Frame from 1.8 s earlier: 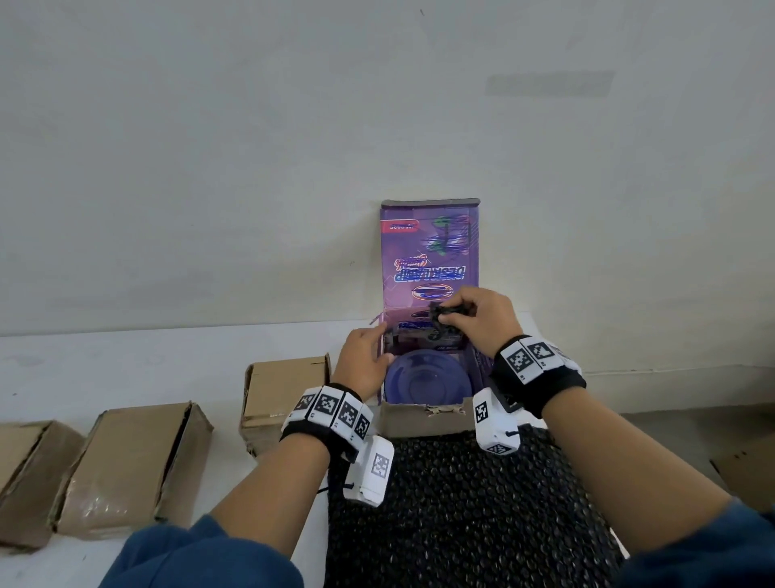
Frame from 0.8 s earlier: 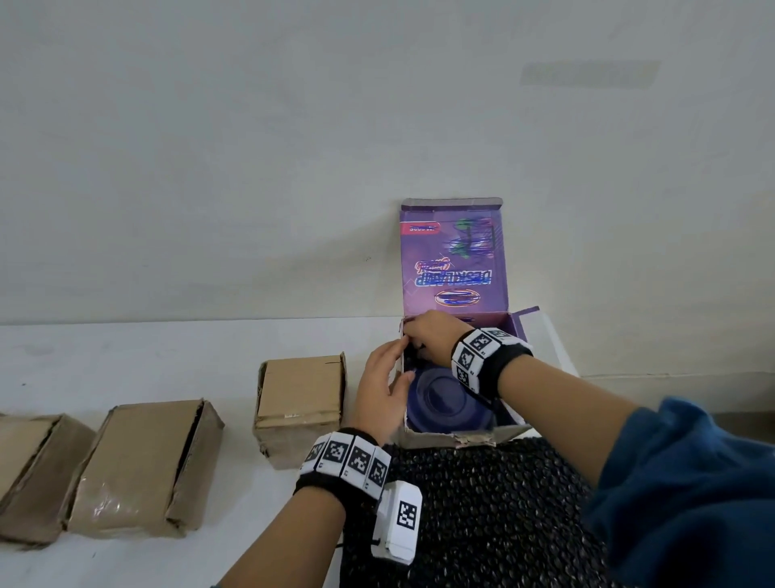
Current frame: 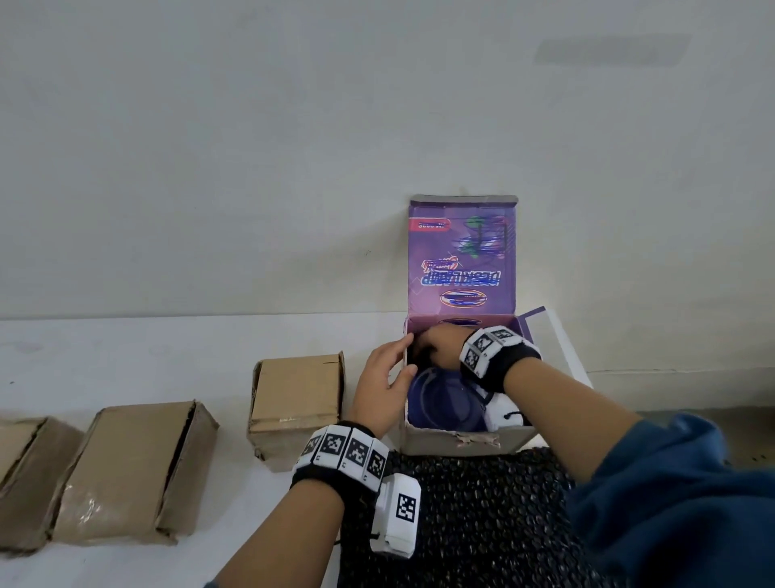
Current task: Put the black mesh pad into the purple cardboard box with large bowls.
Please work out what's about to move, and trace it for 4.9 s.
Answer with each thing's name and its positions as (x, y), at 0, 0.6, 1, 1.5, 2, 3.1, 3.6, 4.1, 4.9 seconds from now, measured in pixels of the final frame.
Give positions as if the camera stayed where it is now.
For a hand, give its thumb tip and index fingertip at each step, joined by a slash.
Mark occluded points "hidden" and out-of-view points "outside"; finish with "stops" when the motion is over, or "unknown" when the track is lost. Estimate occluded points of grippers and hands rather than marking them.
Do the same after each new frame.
black mesh pad: (472, 527) (472, 527) (472, 527) (465, 524) (476, 513) (448, 493) (469, 488) (454, 417) (449, 334)
left hand: (410, 366)/(411, 334) (409, 363)/(407, 334) (388, 441)/(383, 412) outside outside outside/(356, 578) outside/(502, 578) (578, 560)/(578, 543) (501, 370)/(486, 334)
right hand: (432, 357)/(412, 360) (441, 335)/(424, 333) (512, 433)/(488, 418) outside outside outside (587, 587)/(601, 530) (583, 572)/(570, 546) (508, 392)/(498, 344)

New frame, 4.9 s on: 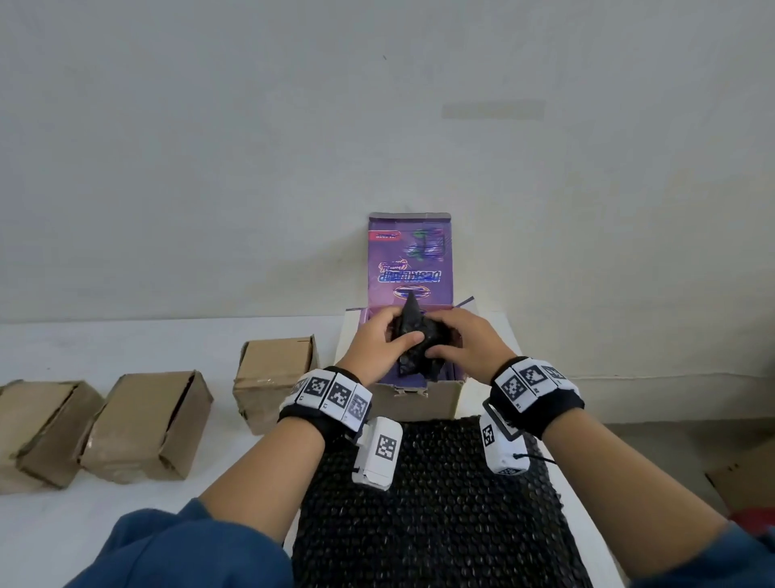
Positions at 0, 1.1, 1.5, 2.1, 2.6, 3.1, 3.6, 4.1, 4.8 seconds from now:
black mesh pad: (417, 337) (429, 313) (441, 335) (443, 350) (440, 357) stops
left hand: (420, 332)/(411, 308) (422, 317)/(421, 300) (425, 341)/(435, 326) (424, 356)/(436, 348) (427, 363)/(432, 356) (429, 359)/(432, 360) (431, 363)/(441, 365) (440, 347)/(444, 348) (386, 463)/(390, 455)
right hand: (427, 351)/(422, 317) (458, 350)/(458, 325) (457, 356)/(458, 327) (460, 359)/(464, 327) (460, 355)/(456, 324) (460, 354)/(459, 341) (458, 355)/(457, 340) (457, 356)/(464, 340) (475, 480)/(480, 472)

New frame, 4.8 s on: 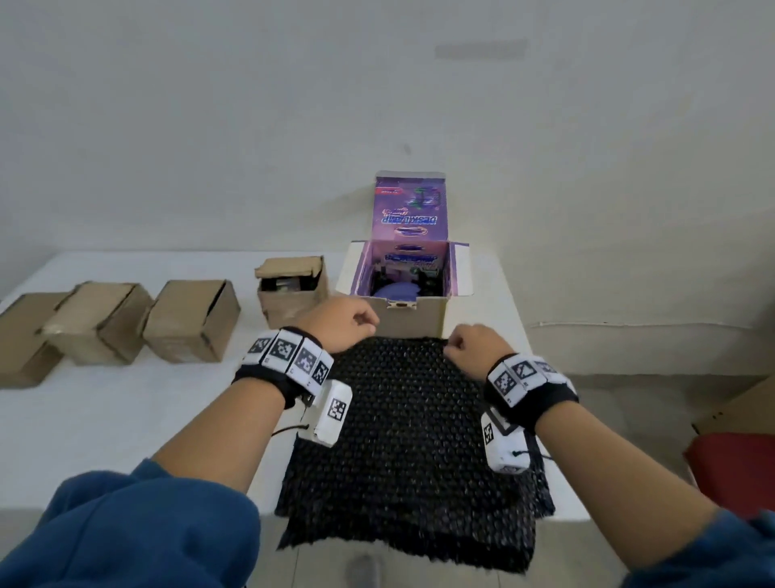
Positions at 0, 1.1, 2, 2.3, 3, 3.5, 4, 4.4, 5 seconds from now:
black mesh pad: (414, 430) (424, 433) (471, 412) (472, 406) (450, 315) (409, 294) (410, 265) (413, 278) (403, 301)
left hand: (373, 328)/(377, 326) (327, 407)/(310, 413) (435, 402)/(410, 393) (442, 394)/(437, 394) (419, 344)/(403, 280) (371, 286)/(357, 269) (367, 235)/(341, 214) (382, 255)/(375, 229) (380, 267)/(381, 260)
right hand: (444, 351)/(451, 350) (426, 434)/(440, 413) (497, 409)/(510, 400) (495, 405)/(514, 392) (483, 336)/(484, 296) (440, 279)/(442, 270) (429, 247)/(448, 221) (432, 252)/(436, 241) (404, 303)/(400, 283)

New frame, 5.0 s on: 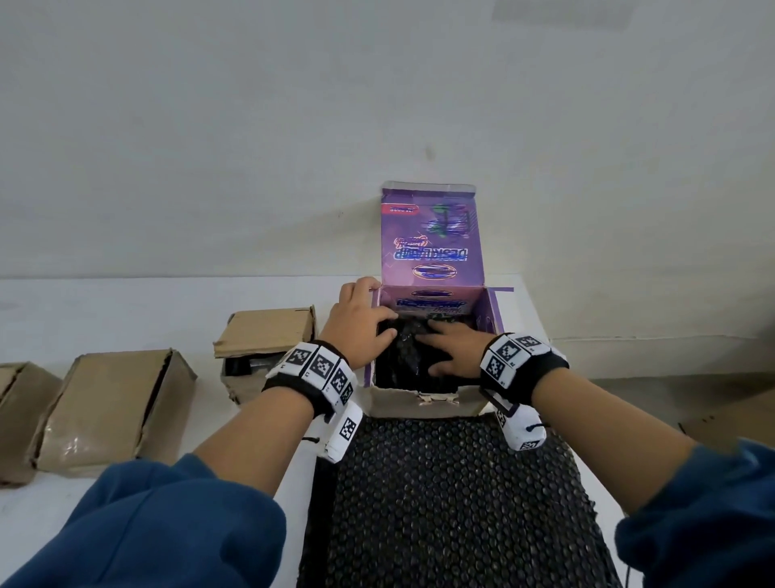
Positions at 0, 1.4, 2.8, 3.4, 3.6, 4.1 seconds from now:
black mesh pad: (418, 352) (450, 362) (450, 362) (450, 362) (450, 362) hidden
black mesh pad: (454, 507) (443, 517) (506, 513) (511, 475) (503, 462) (491, 368)
left hand: (396, 327)/(395, 312) (348, 574)/(327, 573) (509, 547)/(471, 514) (525, 490)/(480, 436) (511, 492)/(471, 399) (464, 390)/(424, 318)
right hand: (429, 371)/(418, 335) outside/(466, 540) (585, 560)/(589, 535) (612, 529)/(634, 455) (594, 523)/(587, 449) (572, 330)/(569, 322)

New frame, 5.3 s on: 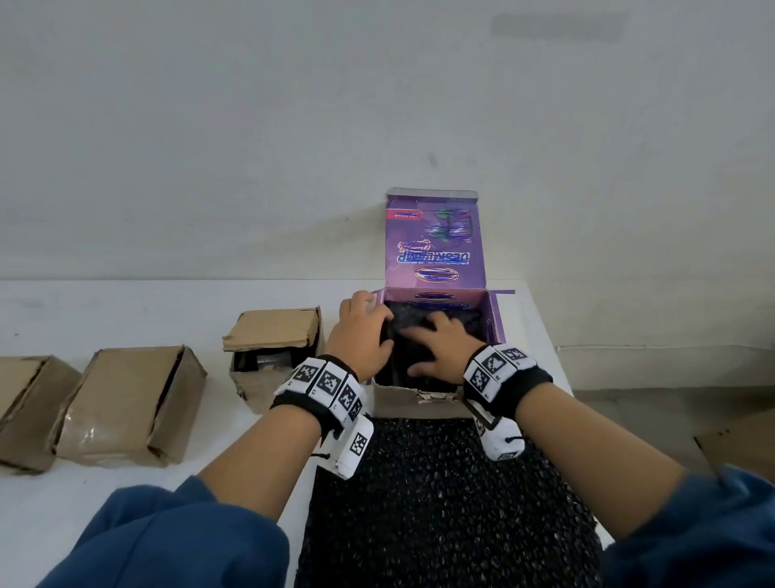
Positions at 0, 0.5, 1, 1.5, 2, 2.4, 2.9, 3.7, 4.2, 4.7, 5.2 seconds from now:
black mesh pad: (446, 509) (446, 509) (446, 509) (446, 516) (445, 524) (460, 498) (500, 509) (515, 450) (476, 359) (447, 318) (421, 341)
left hand: (391, 339)/(391, 316) (389, 334)/(387, 317) (347, 450)/(342, 429) (338, 568)/(319, 545) (376, 564)/(362, 580) (450, 573)/(474, 555) (494, 542)/(454, 511) (513, 487)/(474, 449) (463, 391)/(440, 337) (412, 310)/(375, 261) (402, 325)/(400, 294)
right hand: (411, 372)/(404, 330) (413, 355)/(411, 338) (454, 473)/(450, 451) outside/(432, 542) (405, 574)/(420, 542) (484, 567)/(488, 518) (579, 565)/(585, 532) (627, 521)/(674, 465) (552, 392)/(558, 353) (493, 287)/(521, 270) (405, 357)/(414, 318)

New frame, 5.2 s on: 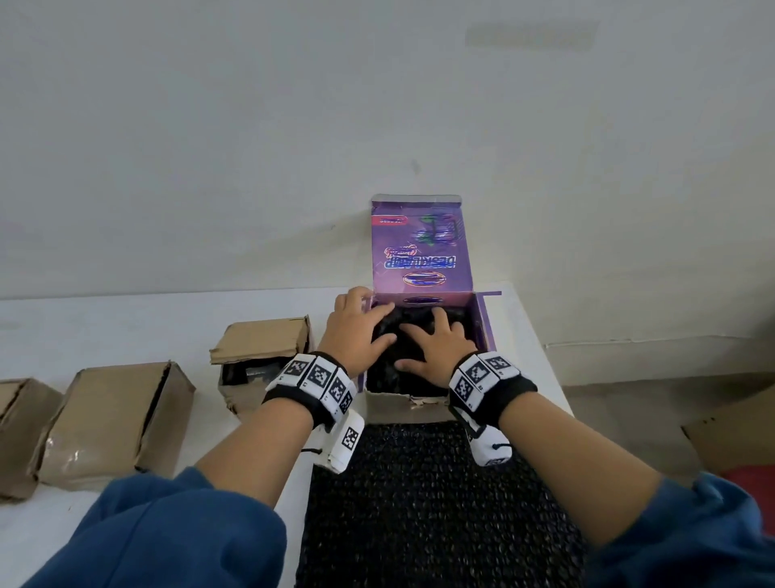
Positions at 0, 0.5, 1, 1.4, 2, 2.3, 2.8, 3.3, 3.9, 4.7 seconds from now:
black mesh pad: (436, 512) (436, 512) (436, 512) (436, 512) (437, 492) (440, 490) (432, 492) (498, 472) (491, 471) (443, 328)
left hand: (392, 331)/(388, 299) (371, 324)/(379, 309) (370, 335)/(372, 320) (337, 484)/(334, 465) outside outside outside (500, 580)/(482, 543) (529, 548)/(519, 523) (416, 357)/(393, 336)
right hand: (396, 363)/(404, 324) (382, 383)/(383, 332) (410, 371)/(414, 345) (464, 525)/(466, 490) outside/(457, 578) outside/(457, 577) outside/(446, 574) outside/(590, 556) (602, 572)/(632, 507) (528, 365)/(542, 354)

